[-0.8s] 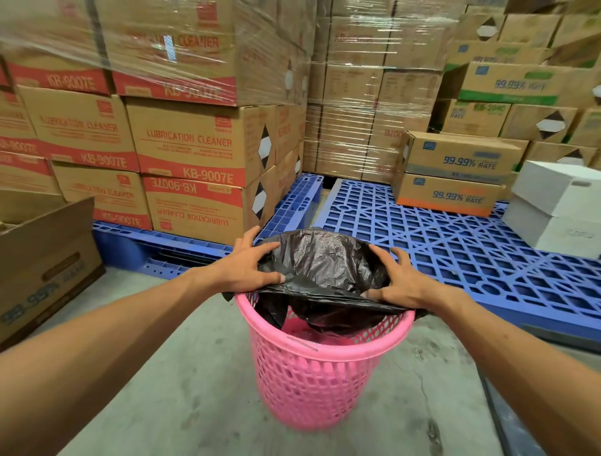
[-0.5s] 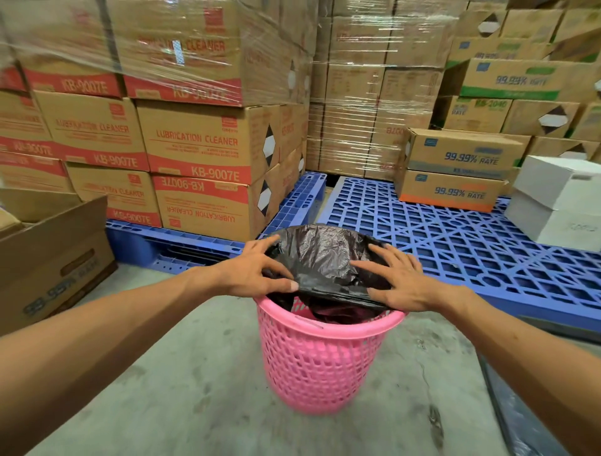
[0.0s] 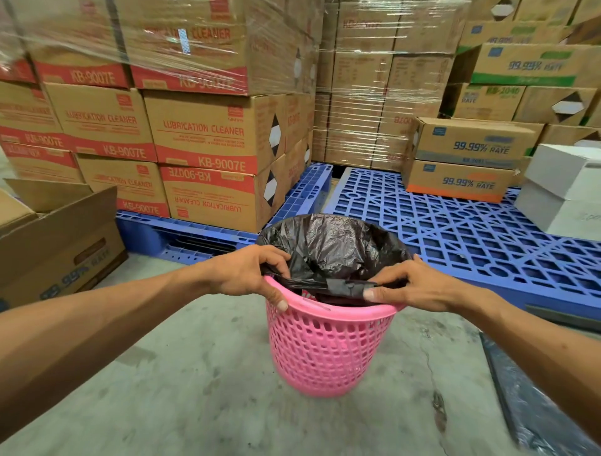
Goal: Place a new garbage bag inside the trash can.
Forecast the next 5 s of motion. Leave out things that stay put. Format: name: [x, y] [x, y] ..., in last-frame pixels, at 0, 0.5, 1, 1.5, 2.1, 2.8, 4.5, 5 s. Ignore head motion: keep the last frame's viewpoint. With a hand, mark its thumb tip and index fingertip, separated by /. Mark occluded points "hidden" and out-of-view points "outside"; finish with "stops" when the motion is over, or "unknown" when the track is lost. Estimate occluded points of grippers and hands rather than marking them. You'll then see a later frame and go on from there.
black garbage bag: [333, 256] [332, 251] [332, 244] [333, 248] [328, 246] [329, 247] [342, 287] [342, 297]
pink plastic mesh trash can: [328, 324] [327, 315] [326, 305] [327, 308] [323, 305] [322, 304] [320, 314] hidden
left hand: [289, 308]/[292, 286] [282, 295]/[286, 283] [279, 281]/[286, 278] [298, 287]/[291, 285] [283, 277]/[271, 270] [283, 254]/[277, 250] [318, 269]/[331, 270] unknown
right hand: [363, 293]/[357, 293] [360, 300]/[378, 297] [360, 287]/[352, 281] [362, 302]/[370, 310] [356, 278]/[362, 299] [343, 290]/[350, 291] [312, 302]/[316, 303] unknown

